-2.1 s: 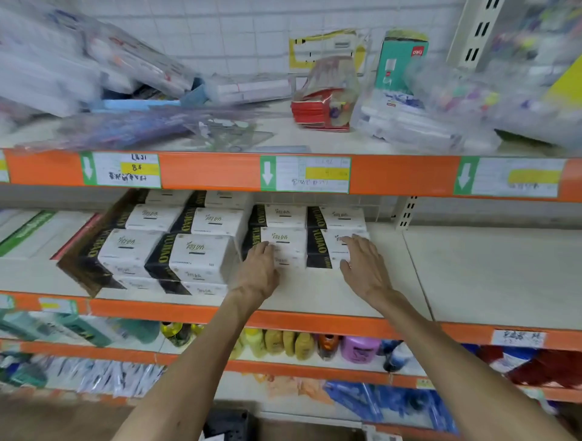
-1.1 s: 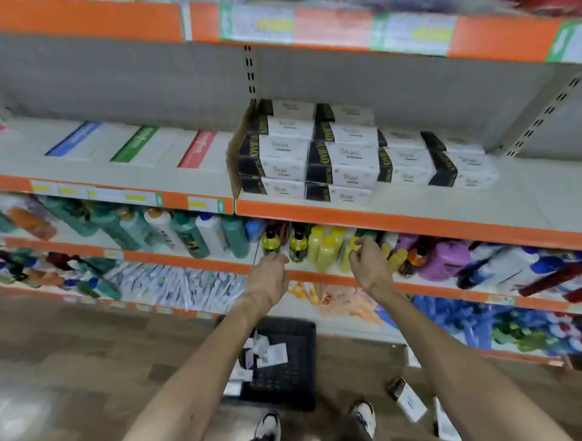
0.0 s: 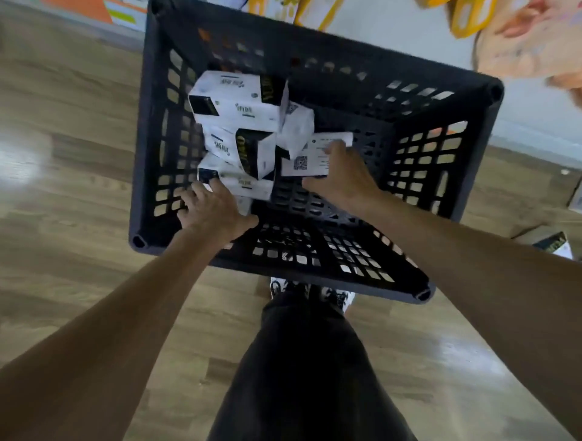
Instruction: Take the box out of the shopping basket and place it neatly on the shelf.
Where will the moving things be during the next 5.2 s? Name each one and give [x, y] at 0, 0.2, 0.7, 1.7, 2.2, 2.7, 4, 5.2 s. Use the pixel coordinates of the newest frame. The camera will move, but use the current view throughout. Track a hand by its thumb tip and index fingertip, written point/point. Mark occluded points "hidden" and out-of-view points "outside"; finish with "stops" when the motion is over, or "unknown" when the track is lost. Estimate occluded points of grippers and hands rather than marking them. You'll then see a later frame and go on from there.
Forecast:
white and black tissue box: [316, 155] [313, 154] [322, 173] hidden hidden hidden hidden hidden
left hand: [259, 220]/[212, 187] [259, 223]/[218, 190] [261, 223]/[224, 181] unknown
right hand: [301, 181]/[325, 153] [294, 172]/[318, 140] [339, 202]/[344, 157] unknown

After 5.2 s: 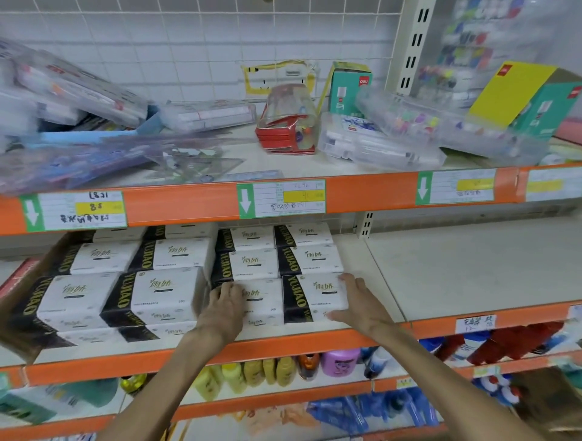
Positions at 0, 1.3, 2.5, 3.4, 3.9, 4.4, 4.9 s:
white and black tissue box: outside outside outside outside outside outside [168, 415]
white and black tissue box: outside outside outside outside outside outside [95, 421]
left hand: [235, 310]/[239, 290] [188, 370]/[199, 333] outside outside outside outside outside
right hand: [326, 314]/[339, 276] [235, 325]/[238, 310] outside outside outside outside outside

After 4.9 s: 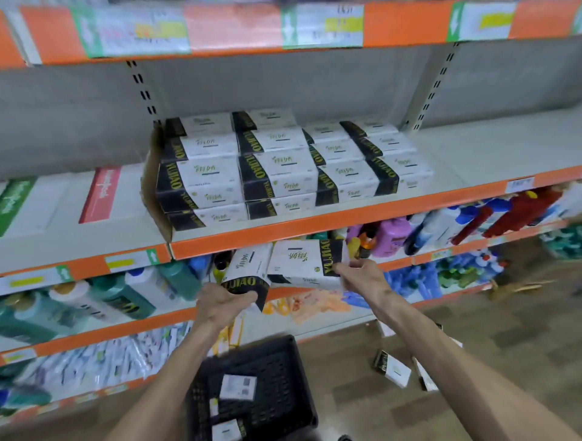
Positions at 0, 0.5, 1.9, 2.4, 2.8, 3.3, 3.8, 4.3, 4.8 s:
white and black tissue box: [307, 264] [398, 233] [409, 167] [429, 165] [413, 145] [407, 141] [400, 134] [397, 127] [378, 117]
white and black tissue box: [247, 275] [329, 258] [359, 151] [353, 153] [352, 146] [353, 142] [343, 137] [340, 133] [327, 123]
left hand: [257, 295]/[231, 308] [341, 269]/[317, 266] [355, 158]/[340, 141] [340, 154]/[336, 130] [337, 151]/[336, 126] [335, 143]/[336, 131] [327, 150]/[328, 140] [329, 153]/[324, 131] [316, 149]/[311, 123]
right hand: [335, 269]/[344, 276] [437, 229]/[438, 243] [440, 141]/[414, 131] [419, 167]/[408, 134] [411, 156]/[393, 132] [423, 147]/[425, 125] [415, 152]/[412, 124] [415, 152]/[406, 120] [399, 142]/[385, 112]

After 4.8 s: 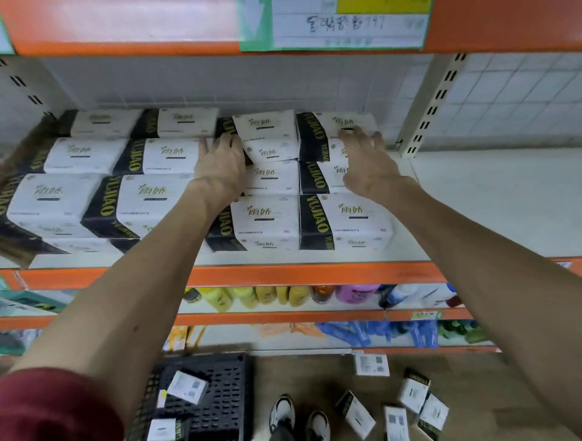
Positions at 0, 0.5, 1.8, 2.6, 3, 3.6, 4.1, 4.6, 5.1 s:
white and black tissue box: [187, 387] [187, 387] [187, 387] [187, 387] [185, 388] [194, 390] [205, 389] [180, 405] [117, 375]
white and black tissue box: [167, 430] [167, 430] [167, 430] [167, 430] [168, 432] [175, 433] [184, 421] outside [32, 434]
left hand: [231, 173]/[232, 136] [247, 177]/[240, 133] outside/[4, 418] outside/[153, 433] outside/[159, 420] outside/[173, 418] [176, 440]/[175, 413] outside/[124, 426] outside/[14, 399]
right hand: [358, 176]/[344, 130] [347, 176]/[341, 127] [87, 430]/[107, 396] [184, 429]/[192, 408] [195, 415]/[205, 387] [198, 414]/[210, 385] [209, 412]/[221, 386] [188, 432]/[202, 400] [118, 430]/[150, 376]

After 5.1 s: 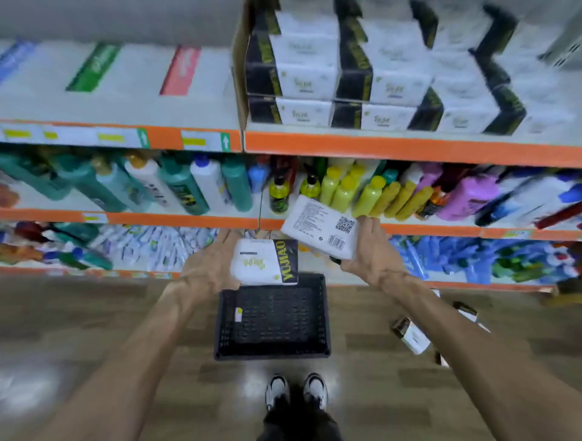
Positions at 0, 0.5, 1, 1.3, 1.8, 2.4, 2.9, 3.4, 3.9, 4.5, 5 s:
white and black tissue box: [321, 226] [499, 112] outside outside outside outside outside outside outside [567, 39] [556, 40]
white and black tissue box: [264, 262] [349, 164] [552, 79] [541, 53] [497, 62] [504, 62] [505, 54] [513, 63] [492, 44] [483, 36] [474, 36]
left hand: [238, 281]/[238, 239] [315, 193]/[319, 132] [515, 112]/[520, 45] [505, 86]/[503, 22] [486, 80]/[468, 43] [501, 81]/[479, 42] [531, 50]/[484, 36] [507, 78]/[516, 37] [482, 67]/[479, 49] [472, 49]/[474, 33] [461, 49]/[468, 31]
right hand: [339, 261]/[359, 224] [486, 178]/[507, 142] outside outside [560, 71]/outside [577, 73]/outside outside [574, 76]/outside outside outside/[581, 30] outside/[570, 29]

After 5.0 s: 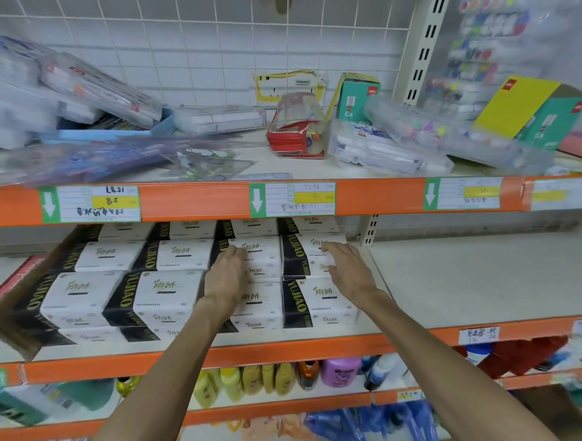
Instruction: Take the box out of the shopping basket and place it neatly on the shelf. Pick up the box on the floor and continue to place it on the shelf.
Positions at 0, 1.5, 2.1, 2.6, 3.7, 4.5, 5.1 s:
white and black tissue box: hidden outside outside outside outside [423, 400] [289, 321]
white and black tissue box: hidden outside outside outside outside [536, 391] [391, 306]
left hand: [235, 270]/[242, 253] outside outside outside outside outside/[406, 373] [316, 354]/[286, 288]
right hand: [337, 265]/[322, 247] outside outside outside outside [538, 433]/[549, 354] [391, 336]/[397, 275]

